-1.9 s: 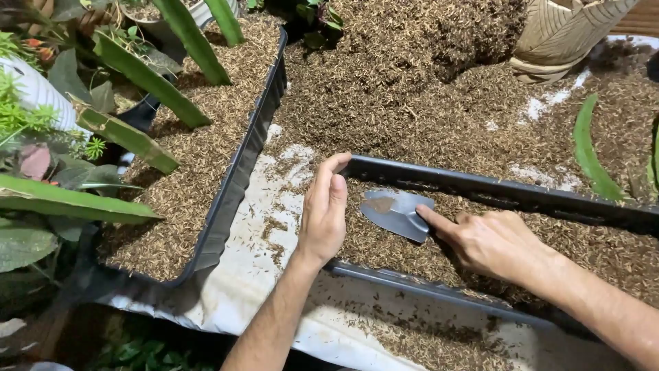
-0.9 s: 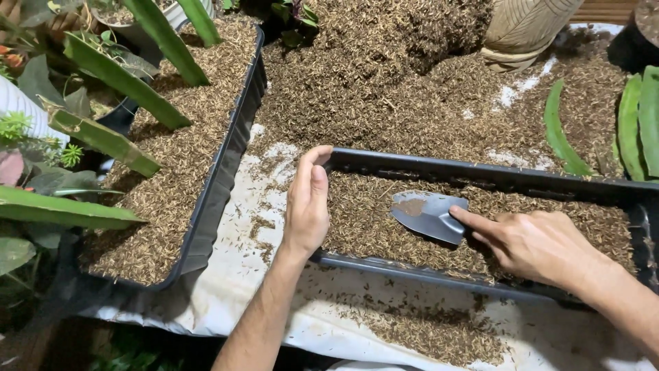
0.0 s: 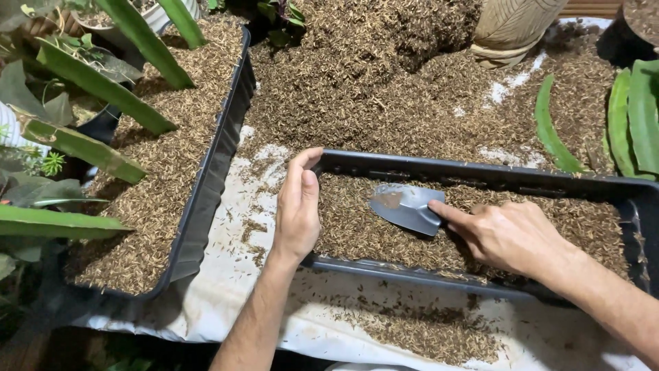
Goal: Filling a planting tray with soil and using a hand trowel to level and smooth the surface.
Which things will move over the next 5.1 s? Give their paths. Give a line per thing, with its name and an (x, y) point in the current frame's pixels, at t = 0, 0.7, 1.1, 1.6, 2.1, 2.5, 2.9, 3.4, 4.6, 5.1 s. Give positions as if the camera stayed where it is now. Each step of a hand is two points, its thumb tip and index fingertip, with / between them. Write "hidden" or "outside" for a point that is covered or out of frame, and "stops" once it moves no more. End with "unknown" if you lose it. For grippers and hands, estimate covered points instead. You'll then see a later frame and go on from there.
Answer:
small metal hand trowel: (420, 210) (438, 210) (445, 214) (396, 204) (433, 210) (404, 226) (379, 222) (403, 223) (366, 236) (370, 234)
black rectangular planting tray: (474, 229) (463, 221) (463, 229) (453, 226) (457, 228) (458, 229) (447, 225) (453, 231) (427, 220) (424, 216)
right hand: (458, 232)/(435, 196) (477, 228)/(449, 198) (482, 232)/(458, 200) (430, 218)/(409, 187) (478, 226)/(448, 192) (448, 246)/(420, 213) (416, 242)/(391, 208) (445, 242)/(417, 210) (412, 249)/(380, 223) (424, 239)/(383, 221)

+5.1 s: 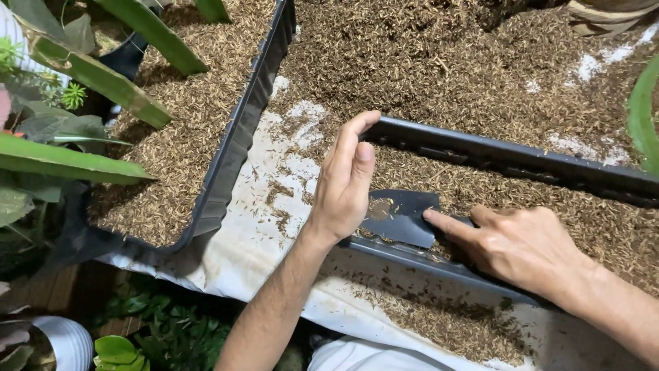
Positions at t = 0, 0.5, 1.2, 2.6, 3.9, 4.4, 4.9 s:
small metal hand trowel: (411, 218) (434, 228) (438, 228) (414, 211) (421, 185) (460, 200) (431, 203)
black rectangular planting tray: (502, 217) (521, 231) (527, 231) (527, 237) (528, 232) (534, 233) (540, 239)
right hand: (473, 233)/(428, 207) (502, 248)/(450, 219) (492, 258)/(460, 219) (450, 232)/(424, 206) (460, 207)/(443, 184) (497, 230)/(481, 189) (463, 232)/(448, 193)

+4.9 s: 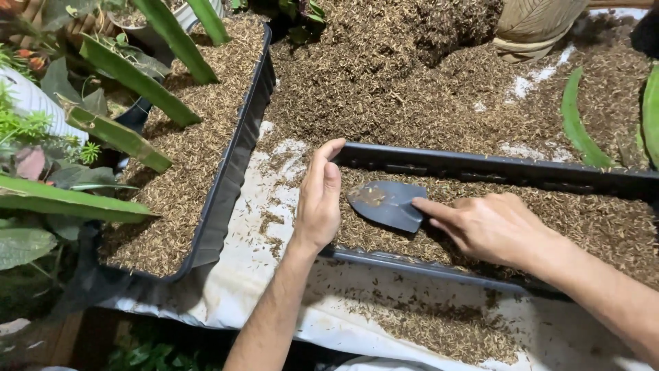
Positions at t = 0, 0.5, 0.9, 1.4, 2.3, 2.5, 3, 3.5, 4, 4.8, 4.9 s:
small metal hand trowel: (402, 207) (440, 220) (572, 157) (558, 109) (485, 87) (488, 93) (527, 107) (509, 229) (477, 191) (434, 242) (435, 242)
black rectangular planting tray: (490, 223) (499, 225) (504, 227) (470, 230) (466, 224) stops
left hand: (330, 169)/(342, 142) (382, 155)/(383, 137) (411, 154)/(403, 167) (380, 151)/(379, 153) (416, 101)/(425, 77) (418, 96)/(431, 74) (449, 103)/(454, 64) (416, 225)/(424, 193) (395, 211)/(407, 192) (314, 140)/(327, 114) (312, 139)/(325, 115)
right hand: (431, 229)/(416, 197) (479, 246)/(457, 207) (623, 191)/(604, 156) (582, 130)/(592, 97) (504, 101)/(510, 89) (491, 105)/(499, 97) (532, 115)/(542, 96) (519, 244)/(524, 221) (517, 210)/(529, 192) (492, 255)/(445, 231) (503, 254)/(447, 232)

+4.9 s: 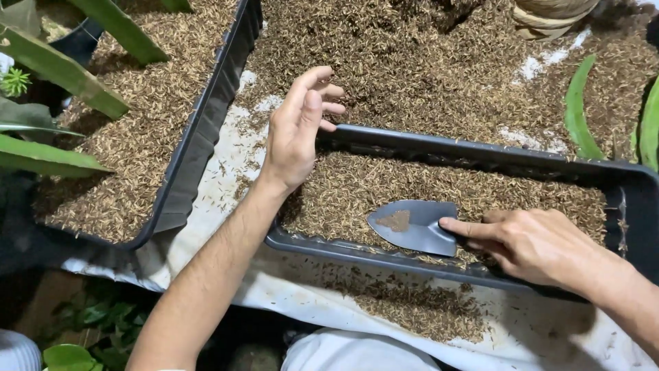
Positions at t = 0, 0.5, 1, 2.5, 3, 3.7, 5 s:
small metal hand trowel: (428, 227) (458, 235) (432, 209) (476, 203) (402, 184) (457, 199) (454, 229)
left hand: (315, 99)/(330, 70) (323, 112)/(333, 83) (330, 108)/(340, 81) (327, 115)/(336, 89) (326, 114)/(337, 88) (331, 121)/(339, 93) (333, 121)/(343, 92)
right hand: (497, 245)/(442, 217) (509, 257)/(471, 228) (477, 230)/(443, 200) (524, 225)/(490, 194) (450, 201)/(418, 171) (512, 224)/(473, 188) (509, 252)/(474, 222)

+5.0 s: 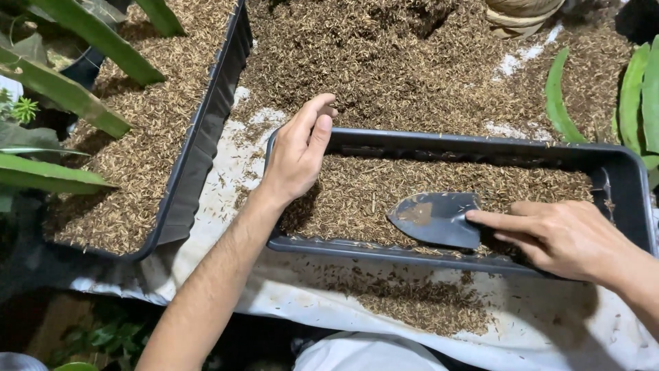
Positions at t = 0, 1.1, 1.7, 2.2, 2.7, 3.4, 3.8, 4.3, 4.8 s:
small metal hand trowel: (450, 221) (402, 221) (446, 227) (410, 203) (444, 212) (444, 188) (480, 197) (577, 189) (561, 179)
black rectangular planting tray: (456, 203) (456, 203) (456, 203) (456, 203) (456, 203) (464, 204) (462, 205) (445, 202) (401, 208)
left hand: (324, 121)/(333, 95) (327, 123)/(335, 100) (328, 126)/(335, 100) (331, 123)/(339, 98) (330, 124)/(338, 99) (337, 125)/(344, 104) (347, 136)/(347, 116) (428, 141)/(407, 144) (380, 142)/(360, 148)
right hand: (504, 238)/(468, 212) (444, 237)/(414, 215) (494, 239)/(459, 219) (451, 220)/(423, 197) (494, 226)/(458, 205) (486, 204)/(460, 176) (527, 213)/(494, 188) (642, 224)/(610, 187) (619, 217)/(594, 176)

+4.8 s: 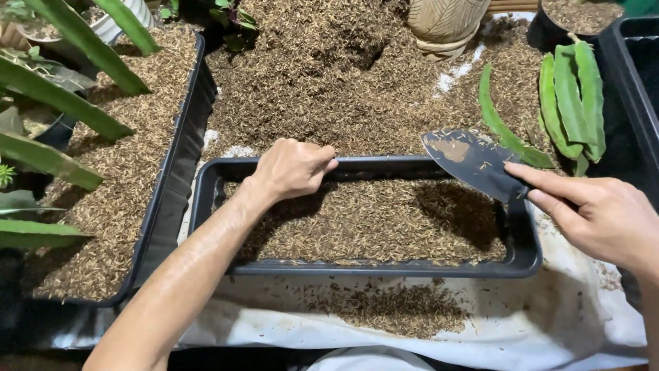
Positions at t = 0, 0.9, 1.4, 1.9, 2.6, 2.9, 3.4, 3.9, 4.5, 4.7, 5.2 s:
small metal hand trowel: (488, 171) (454, 121) (409, 106) (424, 95) (447, 194) (464, 175) (412, 219) (399, 209) (383, 232) (393, 234) (376, 205)
black rectangular planting tray: (364, 217) (345, 213) (345, 213) (345, 213) (345, 213) (345, 213) (345, 213) (352, 213) stops
left hand: (332, 160)/(317, 167) (365, 126)/(369, 90) (367, 107)/(376, 97) (375, 104)/(390, 66) (375, 210)/(386, 168) (364, 200)/(362, 178) (298, 159)/(313, 148) (302, 164)/(314, 157) (294, 163)/(305, 150) (295, 163)/(306, 150) (303, 164)/(314, 150)
right hand: (538, 197)/(513, 165) (473, 136)/(468, 119) (426, 115)/(417, 109) (440, 107)/(429, 94) (479, 215)/(457, 189) (503, 202)/(487, 178) (465, 241)/(434, 212) (445, 230)/(420, 202) (428, 240)/(398, 222) (438, 243)/(408, 222) (415, 216)/(389, 195)

